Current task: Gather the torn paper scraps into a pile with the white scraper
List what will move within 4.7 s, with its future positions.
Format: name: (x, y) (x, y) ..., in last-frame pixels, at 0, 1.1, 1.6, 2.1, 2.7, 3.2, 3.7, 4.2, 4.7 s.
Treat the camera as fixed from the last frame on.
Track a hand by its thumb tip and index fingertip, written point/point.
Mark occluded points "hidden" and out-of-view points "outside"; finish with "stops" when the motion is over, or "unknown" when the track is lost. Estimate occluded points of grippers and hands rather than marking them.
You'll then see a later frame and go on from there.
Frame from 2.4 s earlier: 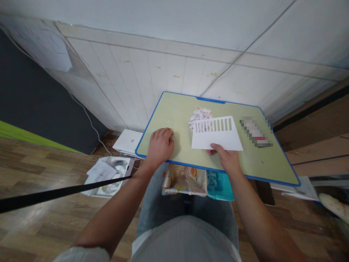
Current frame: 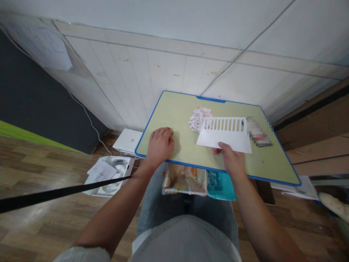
white slotted plastic scraper: (225, 135) (213, 140) (213, 141) (213, 142) (212, 141) (211, 142) (220, 134) (229, 135) (234, 133)
right hand: (217, 143)/(218, 148) (212, 150)/(213, 152) (211, 150)/(213, 153) (212, 151)/(213, 156) (210, 150)/(212, 153) (209, 151)/(211, 155) (213, 144)/(214, 152) (219, 140)/(220, 145) (223, 138)/(221, 144)

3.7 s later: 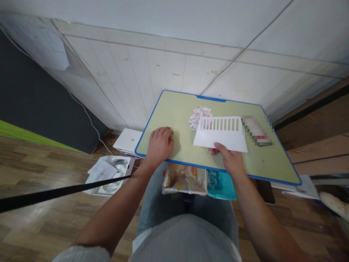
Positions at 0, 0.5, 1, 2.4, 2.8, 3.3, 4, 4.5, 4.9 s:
white slotted plastic scraper: (220, 134) (229, 134) (234, 133) (199, 114) (212, 114) (220, 127) (218, 132) (245, 151) (245, 152)
left hand: (169, 139)/(174, 134) (169, 139)/(174, 134) (169, 139)/(174, 134) (169, 137)/(174, 134) (168, 137)/(173, 134) (173, 121)/(176, 119) (181, 113)/(184, 111) stops
right hand: (213, 143)/(214, 152) (220, 140)/(220, 145) (223, 137)/(222, 144) (197, 121)/(196, 122) (208, 120)/(208, 120) (211, 135)/(211, 141) (211, 142)/(212, 154) (236, 156)/(240, 161) (236, 156)/(242, 162)

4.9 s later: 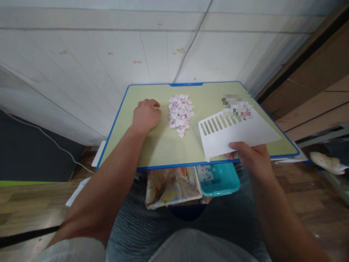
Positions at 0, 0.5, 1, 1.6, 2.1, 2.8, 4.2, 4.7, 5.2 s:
white slotted plastic scraper: (234, 135) (235, 133) (222, 115) (209, 117) (210, 118) (200, 126) (199, 119) (201, 124) (199, 125)
pile of torn paper scraps: (181, 114) (181, 114) (181, 114) (171, 113) (157, 118) stops
right hand: (226, 143)/(234, 148) (229, 144)/(236, 147) (209, 130)/(212, 135) (197, 132)/(201, 141) (198, 132)/(203, 142) (192, 143)/(200, 152) (192, 135)/(199, 150) (201, 139)/(202, 150) (199, 140)/(202, 151)

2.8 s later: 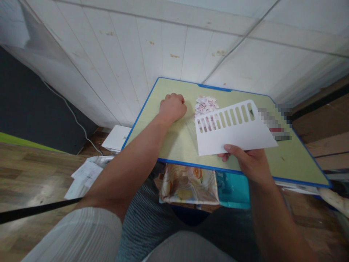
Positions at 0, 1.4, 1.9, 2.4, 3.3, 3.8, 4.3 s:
white slotted plastic scraper: (232, 130) (231, 123) (231, 128) (230, 129) (227, 135) (252, 126) (256, 126)
right hand: (220, 145)/(225, 156) (221, 137)/(222, 154) (227, 144)/(226, 155) (226, 144)/(226, 156) (224, 150)/(227, 159) (243, 138)/(248, 138) (243, 138)/(246, 136)

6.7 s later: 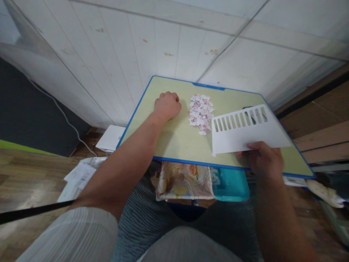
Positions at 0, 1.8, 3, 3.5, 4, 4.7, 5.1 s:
white slotted plastic scraper: hidden (246, 123) (247, 127) (252, 130) (250, 137) (248, 136) (246, 123)

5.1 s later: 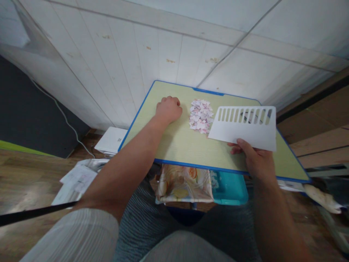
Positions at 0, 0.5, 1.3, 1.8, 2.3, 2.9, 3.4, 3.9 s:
white slotted plastic scraper: (244, 127) (240, 132) (233, 139) (239, 135) (245, 131) (231, 126) (235, 128) (233, 129)
right hand: (235, 140)/(236, 142) (234, 144)/(235, 153) (229, 151)/(232, 156) unknown

